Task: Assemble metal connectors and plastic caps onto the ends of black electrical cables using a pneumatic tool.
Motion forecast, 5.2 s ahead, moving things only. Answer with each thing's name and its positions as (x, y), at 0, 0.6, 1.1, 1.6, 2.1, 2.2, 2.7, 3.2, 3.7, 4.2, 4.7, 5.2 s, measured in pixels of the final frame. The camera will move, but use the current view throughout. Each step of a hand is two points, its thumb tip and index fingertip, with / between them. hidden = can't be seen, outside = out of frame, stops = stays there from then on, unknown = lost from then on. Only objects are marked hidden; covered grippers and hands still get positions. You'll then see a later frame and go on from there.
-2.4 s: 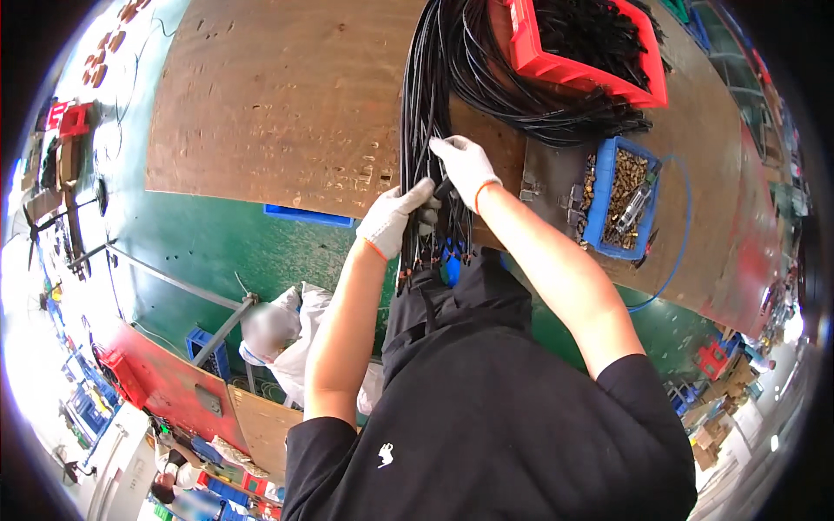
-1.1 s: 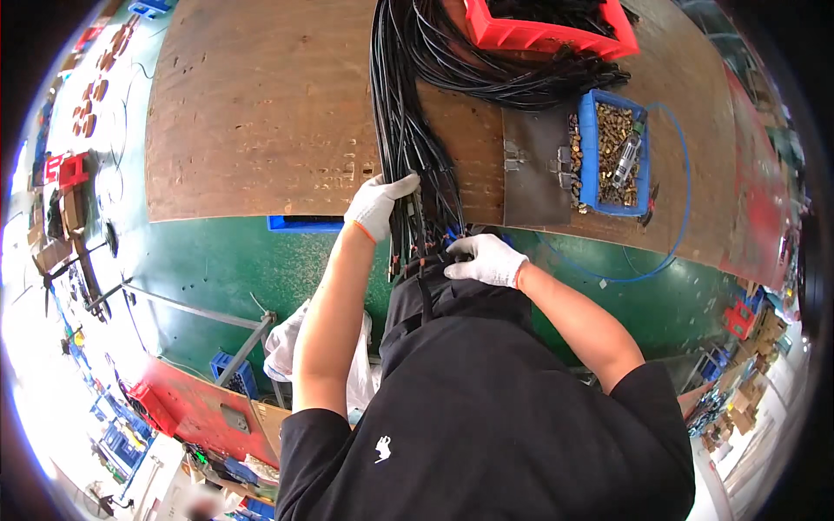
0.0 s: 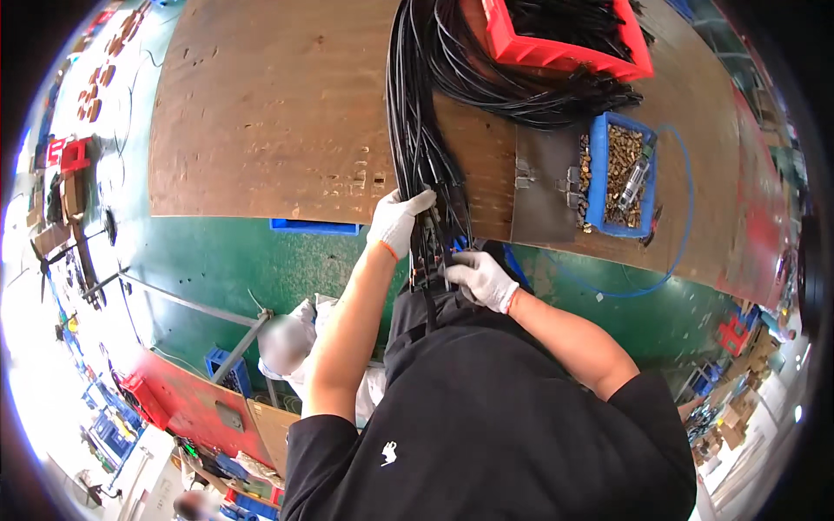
black plastic cap: hidden (440, 193) (438, 186) (463, 233) (480, 277) (483, 281) (483, 272) (449, 208) hidden hidden hidden hidden
black plastic cap: hidden hidden hidden hidden hidden hidden hidden hidden hidden (477, 252) (489, 271) (493, 275)
left hand: (432, 191)/(431, 190) (412, 185)/(417, 195) (417, 182)/(425, 190) (421, 186)/(423, 190) (433, 183)/(434, 187) (432, 184)/(432, 187) (435, 181)/(435, 182) (431, 184)/(430, 191) (406, 189)/(410, 194) (424, 181)/(424, 186) (431, 177)/(431, 181) (433, 177)/(434, 180)
right hand: (446, 274)/(444, 277) (439, 120)/(430, 133) (434, 192)/(426, 192) (459, 242)/(452, 240) (474, 289)/(473, 272) (477, 294)/(475, 274) (473, 289)/(475, 279) (450, 223)/(453, 226) (440, 174)/(441, 138) (473, 268)/(469, 240) (487, 285)/(480, 263) (487, 291)/(483, 264)

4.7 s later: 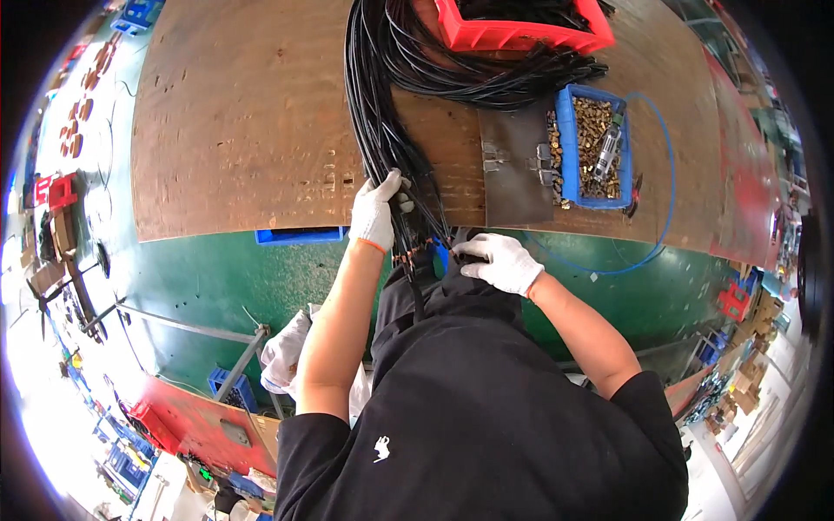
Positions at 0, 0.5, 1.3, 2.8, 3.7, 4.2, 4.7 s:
bundle of long black cables: (371, 98) (372, 97) (366, 94) (363, 79) stops
black plastic cap: (467, 258) (472, 262) (394, 149) hidden hidden hidden hidden
left hand: (396, 171)/(398, 175) (399, 171)/(401, 174) (386, 191)/(387, 191) (367, 178)/(368, 193) (368, 174)/(376, 186) (368, 169)/(378, 178) (370, 171)/(379, 178)
right hand: (466, 272)/(457, 251) (468, 278)/(461, 252) (402, 181)/(404, 164) (499, 12)/outside (481, 5)/outside (493, 2)/outside outside

